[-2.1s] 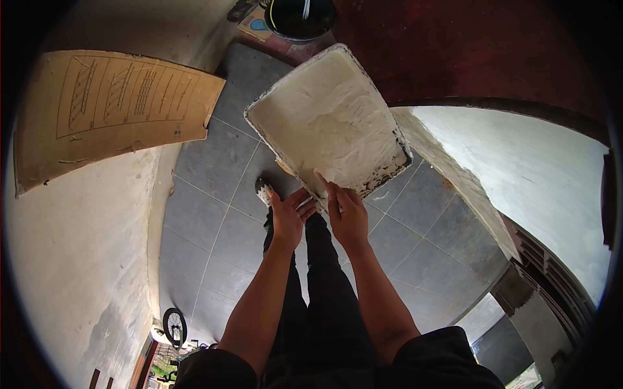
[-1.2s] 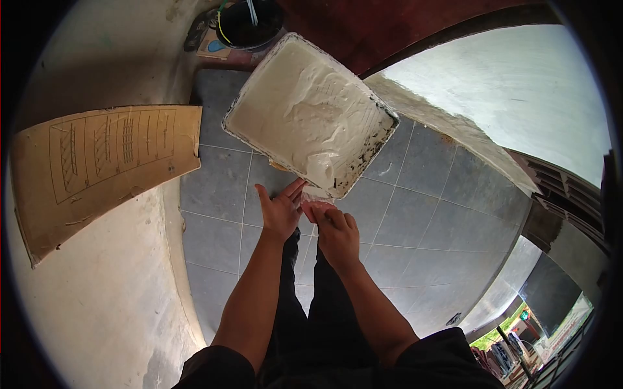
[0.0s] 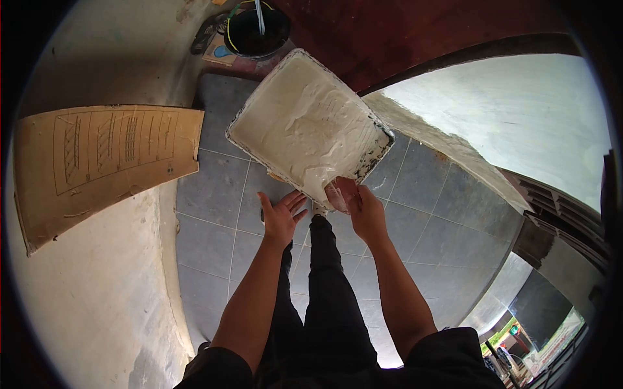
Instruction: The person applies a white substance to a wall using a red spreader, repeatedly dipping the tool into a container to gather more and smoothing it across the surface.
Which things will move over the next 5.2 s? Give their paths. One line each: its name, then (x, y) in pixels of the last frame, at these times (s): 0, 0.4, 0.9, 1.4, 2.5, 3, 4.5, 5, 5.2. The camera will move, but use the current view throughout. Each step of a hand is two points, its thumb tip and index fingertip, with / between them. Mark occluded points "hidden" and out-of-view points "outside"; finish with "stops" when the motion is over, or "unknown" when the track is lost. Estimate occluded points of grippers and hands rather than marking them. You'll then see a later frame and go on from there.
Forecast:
red plastic spreader: (341, 194) (320, 186) (314, 172) (372, 192) hidden hidden hidden hidden hidden
left hand: (256, 191)/(301, 190) (259, 201)/(304, 193) (262, 202)/(305, 192) (248, 247)/(289, 226) unknown
right hand: (353, 198)/(354, 191) (331, 186)/(331, 181) (325, 167)/(326, 167) (388, 198)/(378, 176) unknown

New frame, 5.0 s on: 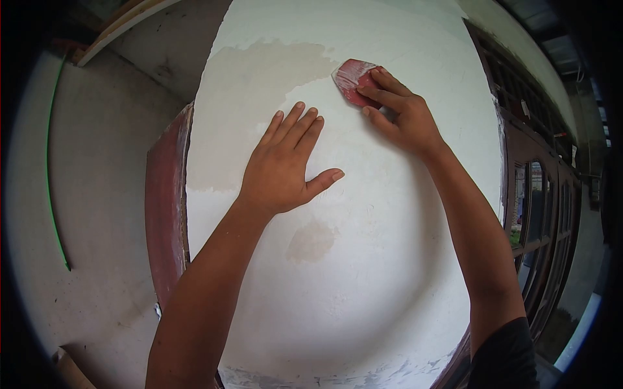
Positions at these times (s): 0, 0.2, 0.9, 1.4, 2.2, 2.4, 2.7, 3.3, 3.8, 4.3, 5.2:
red plastic spreader: (356, 82) (351, 70) (340, 63) (356, 68) (343, 81) (359, 70) (344, 62) (360, 63) (355, 59) (331, 64) (353, 70)
right hand: (368, 109)/(361, 87) (363, 99)/(356, 77) (351, 90)/(344, 69) (367, 98)/(358, 77) (360, 108)/(349, 89) (370, 100)/(361, 79) (353, 88)/(347, 67) (362, 86)/(360, 66) (361, 84)/(357, 62) (347, 93)/(337, 69) (368, 99)/(360, 76)

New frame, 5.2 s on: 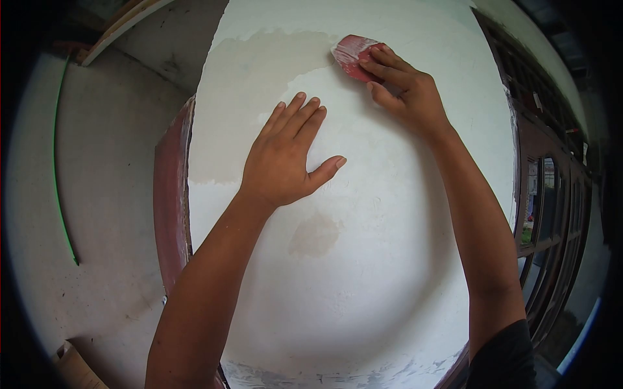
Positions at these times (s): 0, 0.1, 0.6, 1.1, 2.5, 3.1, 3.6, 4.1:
red plastic spreader: (356, 57) (345, 58) (347, 56) (335, 53) (365, 59) (352, 44) (355, 60) (315, 56)
right hand: (373, 86)/(364, 63) (364, 87)/(355, 64) (364, 86)/(354, 61) (352, 80)/(344, 59) (378, 89)/(369, 66) (365, 71)/(358, 49) (364, 90)/(356, 66) (331, 79)/(321, 60)

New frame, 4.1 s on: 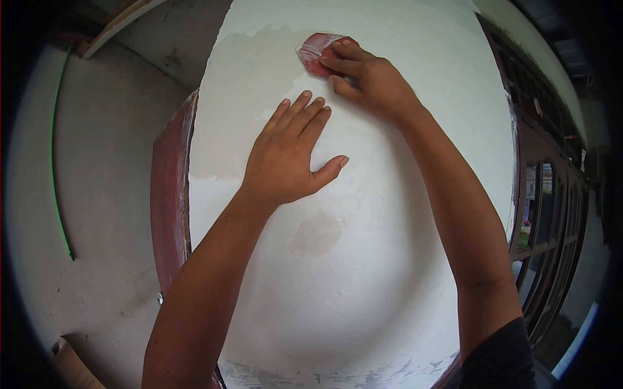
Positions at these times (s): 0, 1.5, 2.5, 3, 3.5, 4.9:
red plastic spreader: (322, 54) (357, 50) (440, 271) outside outside outside
left hand: (337, 155)/(327, 110) (335, 155)/(326, 111) (317, 195)/(305, 149) unknown
right hand: (337, 78)/(327, 59) (374, 81)/(364, 56) (459, 299)/(456, 280) unknown

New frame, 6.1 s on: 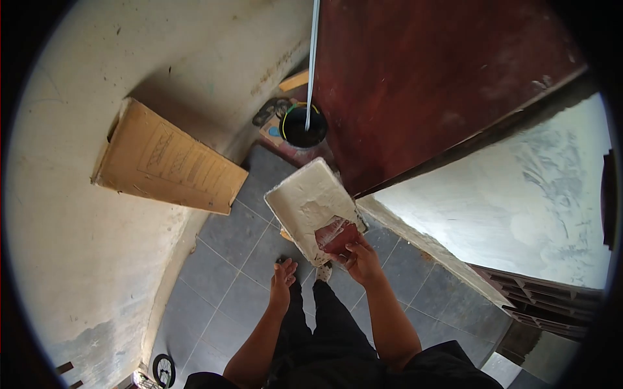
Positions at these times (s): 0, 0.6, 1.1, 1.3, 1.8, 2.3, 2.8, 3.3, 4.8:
red plastic spreader: (338, 238) (394, 243) (489, 273) (550, 254) hidden hidden hidden hidden hidden
left hand: (274, 263)/(289, 260) (355, 266)/(350, 244) (450, 282)/(452, 265) (526, 250)/(525, 230) unknown
right hand: (348, 244)/(342, 230) (433, 257)/(410, 237) (508, 286)/(500, 261) (561, 271)/(558, 239) unknown

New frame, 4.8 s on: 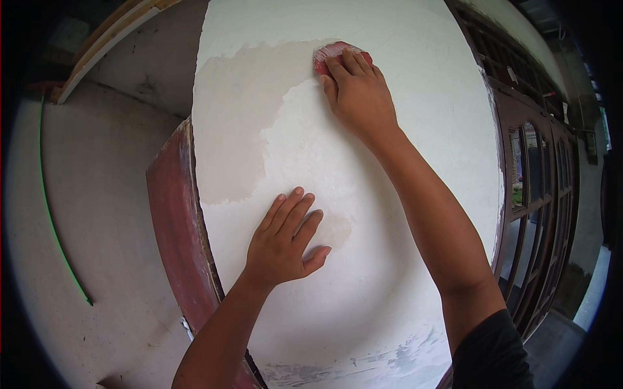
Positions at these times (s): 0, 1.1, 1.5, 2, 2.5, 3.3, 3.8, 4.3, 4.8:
red plastic spreader: (339, 58) (349, 62) (354, 69) (348, 62) (352, 72) (338, 52) stops
right hand: (323, 76)/(330, 59) (335, 85)/(344, 64) (341, 91)/(348, 70) (335, 84)/(344, 64) (338, 93)/(346, 72) (325, 75)/(333, 56) (320, 75)/(329, 54) (317, 70)/(327, 51) (322, 76)/(332, 56)

